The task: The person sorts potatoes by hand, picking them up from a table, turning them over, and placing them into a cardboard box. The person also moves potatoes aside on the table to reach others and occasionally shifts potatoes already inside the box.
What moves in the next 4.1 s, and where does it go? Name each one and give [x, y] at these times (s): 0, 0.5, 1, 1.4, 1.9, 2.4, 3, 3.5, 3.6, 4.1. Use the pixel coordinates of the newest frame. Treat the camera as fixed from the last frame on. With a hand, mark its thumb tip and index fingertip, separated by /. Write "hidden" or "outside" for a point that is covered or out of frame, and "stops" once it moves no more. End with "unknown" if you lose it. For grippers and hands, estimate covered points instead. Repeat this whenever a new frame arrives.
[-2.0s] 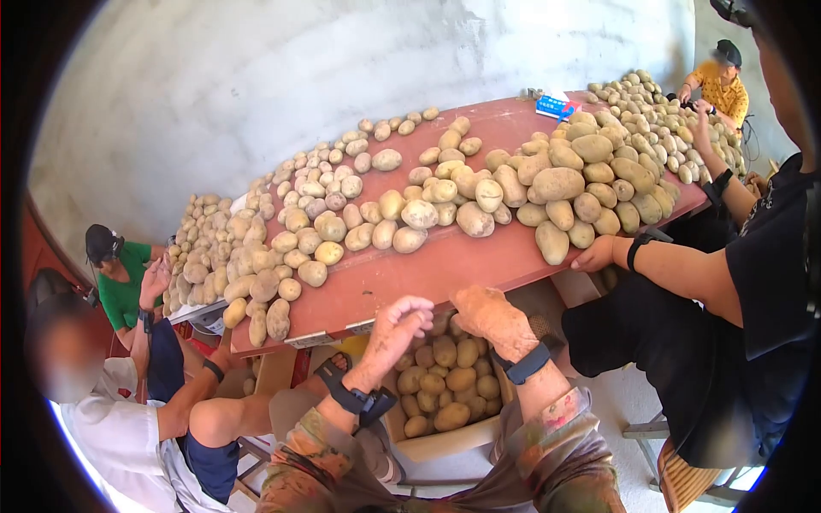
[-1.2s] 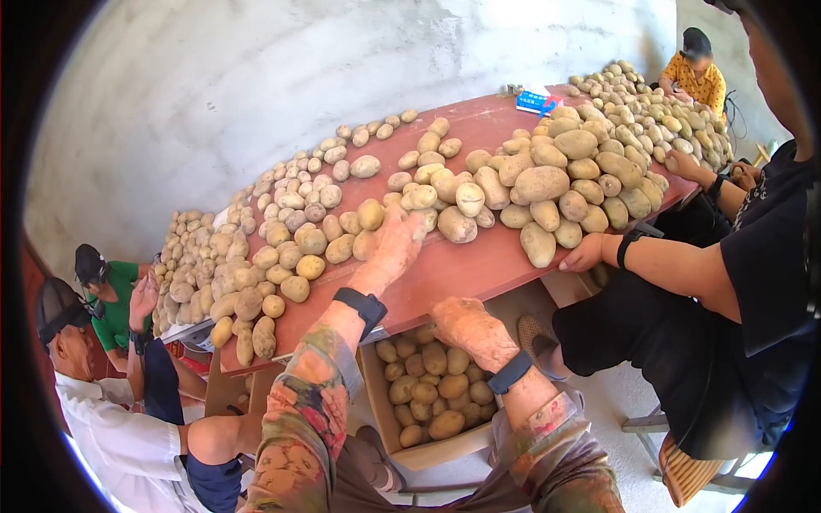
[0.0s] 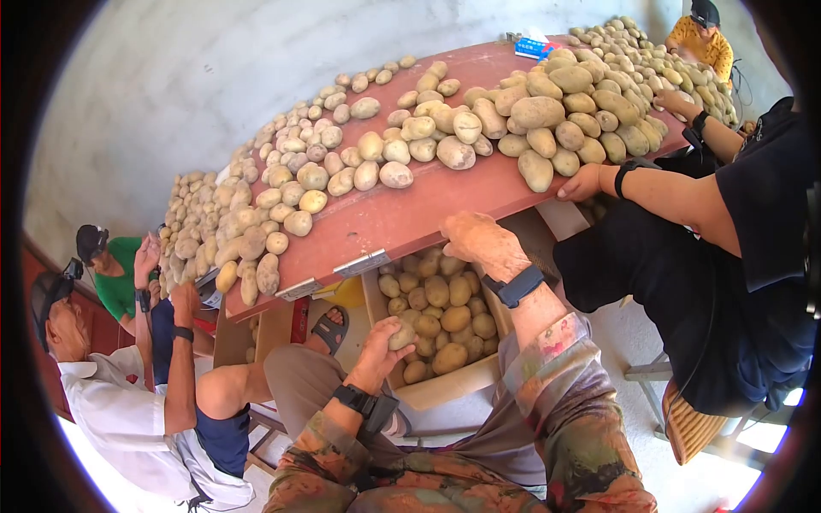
pale pinkish round potato: [396, 174] [396, 174] [396, 174] [402, 178] [394, 216] [420, 301] [413, 278] hidden hidden hidden
left hand: [395, 325]/[398, 316] [405, 283]/[410, 272] [405, 195]/[400, 164] [407, 194]/[406, 171] [394, 233]/[398, 203] [406, 295]/[419, 277] [395, 288]/[408, 290] [412, 273]/[422, 268] [396, 249]/[405, 244] [366, 175]/[350, 144]

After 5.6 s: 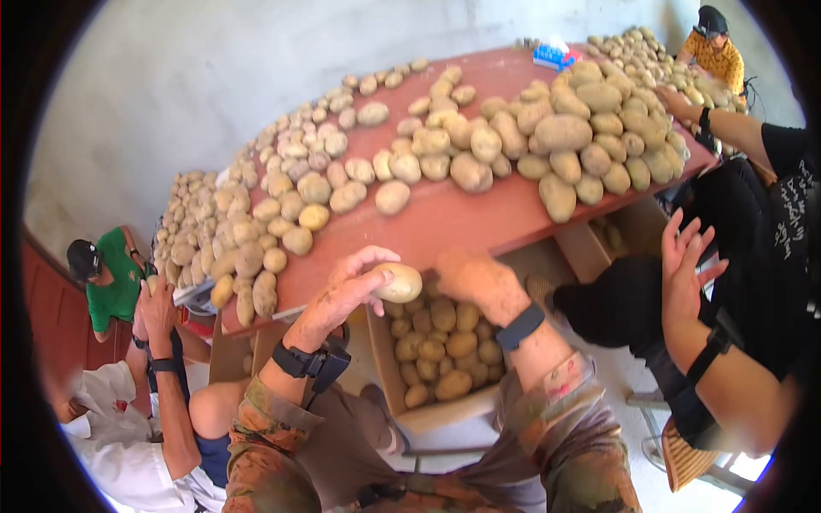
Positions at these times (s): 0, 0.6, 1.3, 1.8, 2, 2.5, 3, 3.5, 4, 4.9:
yellowish oval potato: [398, 282] [408, 339] hidden hidden hidden hidden hidden hidden hidden hidden
pinkish beige oval potato: [393, 196] [393, 196] [393, 196] [393, 196] [393, 196] [396, 195] [386, 197] [393, 223] [414, 319] [461, 285]
left hand: [389, 276]/[398, 263] [405, 326]/[407, 326] [424, 288]/[422, 280] [426, 293]/[433, 289] [393, 237]/[385, 210] [397, 212]/[395, 184] [390, 221]/[390, 196] [393, 240]/[400, 210] [418, 304]/[424, 294] [440, 323]/[446, 316]
right hand: [448, 275]/[444, 273] [447, 282]/[451, 272] [454, 276]/[460, 266] [454, 277]/[459, 269] [454, 278]/[459, 270] [458, 270]/[453, 272] [454, 273]/[450, 271] [454, 275]/[449, 271] [462, 263]/[467, 254] [473, 270]/[477, 262]

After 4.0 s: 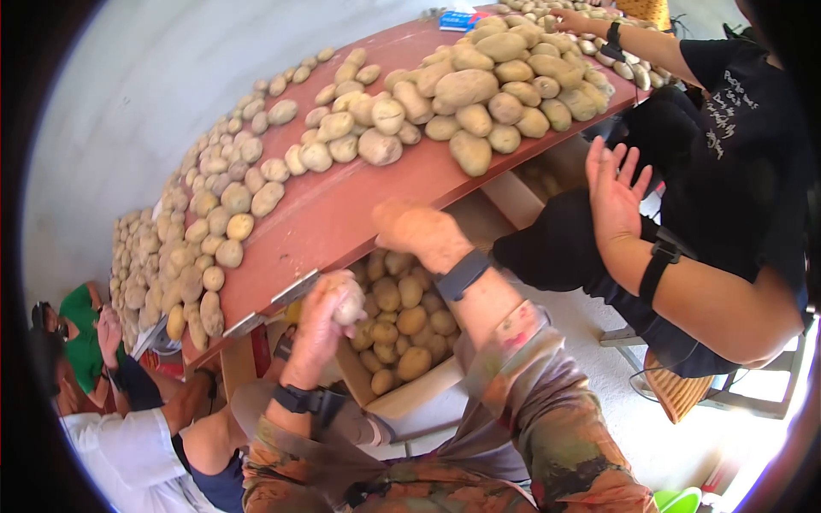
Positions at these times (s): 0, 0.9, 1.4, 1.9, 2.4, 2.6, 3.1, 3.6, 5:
pinkish beige oval potato: [346, 304] [387, 260] hidden hidden hidden hidden hidden hidden hidden
pale potato with a thin crease: [387, 115] [387, 115] [387, 115] [387, 115] [386, 106] [385, 103] [353, 156] [356, 302] hidden
left hand: [342, 287]/[349, 276] [378, 303]/[384, 295] [348, 231]/[356, 222] [370, 143]/[355, 112] [401, 138]/[401, 96] [392, 147]/[395, 111] [362, 169]/[355, 139] [356, 291]/[365, 289] [370, 189]/[357, 155]
right hand: [381, 238]/[386, 228] [395, 242]/[399, 234] [392, 245]/[396, 237] [393, 247]/[397, 240] [413, 241]/[409, 238] [414, 239]/[411, 236] [415, 247]/[409, 240] [410, 239]/[412, 230] [409, 229]/[407, 233]

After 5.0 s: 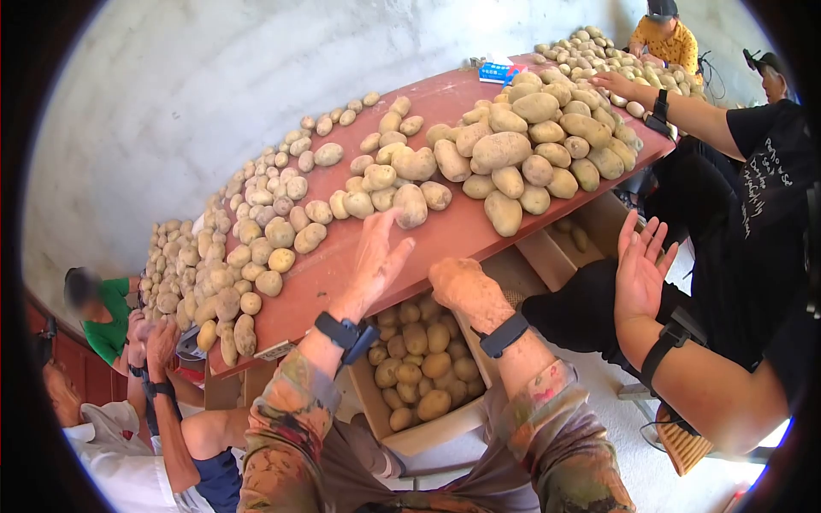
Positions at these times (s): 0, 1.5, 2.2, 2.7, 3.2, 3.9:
large blemished beige potato: [409, 205] [393, 256] [437, 321] [437, 321] hidden hidden
left hand: [408, 244]/[398, 211] [396, 266]/[381, 232] [398, 337]/[400, 330] [421, 262]/[428, 255] [446, 221]/[442, 196] [439, 225]/[445, 196]

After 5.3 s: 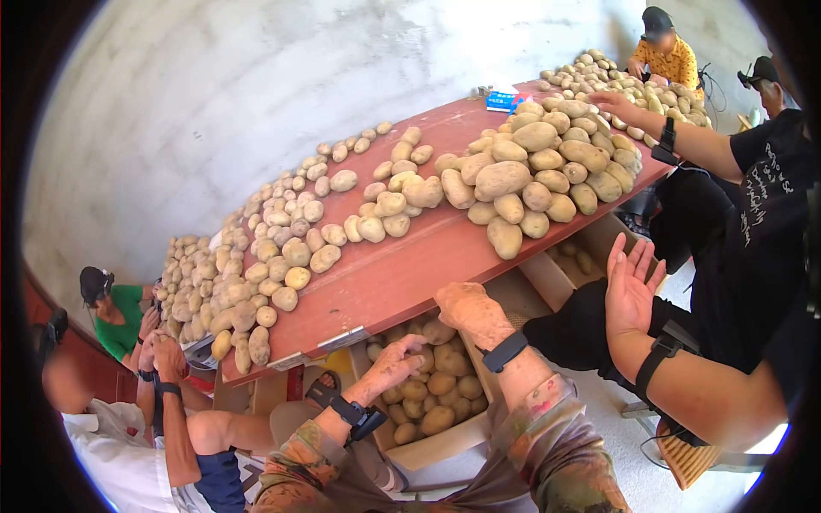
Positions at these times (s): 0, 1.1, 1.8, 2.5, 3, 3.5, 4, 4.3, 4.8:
left hand: [421, 360]/[425, 344] [345, 282]/[356, 274] [315, 293]/[324, 288] [290, 295]/[300, 288] [296, 287]/[303, 278] [291, 284]/[298, 276] [305, 280]/[311, 273] stops
right hand: [448, 308]/[447, 307] [454, 312]/[454, 301] [449, 300]/[453, 284] outside [406, 394]/[410, 376] [397, 328]/[405, 317] [414, 197]/[411, 189] [420, 197]/[415, 182] [412, 209]/[405, 185]

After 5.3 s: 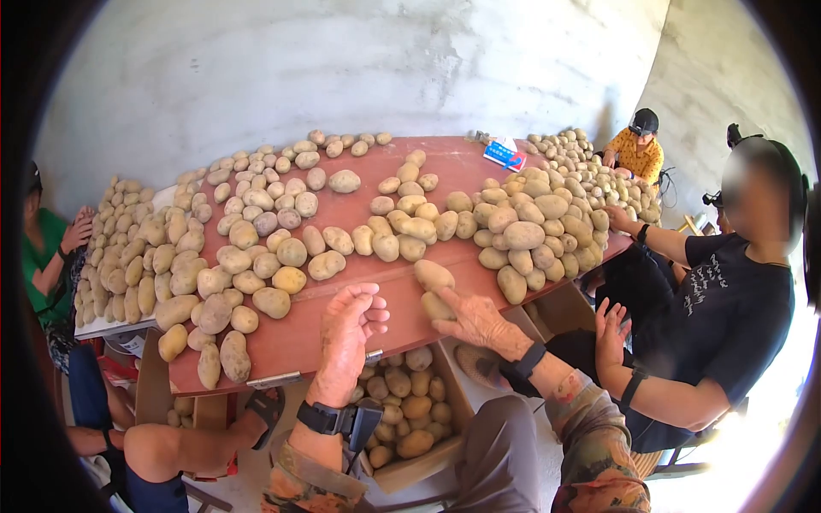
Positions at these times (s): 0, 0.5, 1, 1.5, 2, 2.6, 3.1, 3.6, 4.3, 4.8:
tan oblong potato: [437, 308] [435, 342] [438, 394] [410, 383] hidden hidden hidden hidden hidden hidden
long potato with a dark spot: [434, 276] [431, 282] [431, 282] [431, 282] [431, 282] [443, 263] [442, 327] [431, 391] hidden hidden
left hand: [366, 294]/[373, 289] [363, 292]/[370, 285] [367, 291]/[376, 286] [342, 285]/[349, 277] [341, 287]/[346, 278] [337, 286]/[342, 278] [340, 290]/[347, 280] [343, 291]/[350, 282] [346, 293]/[352, 286] [349, 292]/[355, 286]
right hand: [438, 325]/[440, 291] [437, 362]/[432, 325] [448, 414]/[446, 391] [421, 393]/[418, 378] [440, 357]/[433, 338] [442, 276]/[450, 249] [446, 323]/[447, 302] [425, 392]/[425, 376] [419, 375]/[415, 365] [430, 343]/[430, 319]

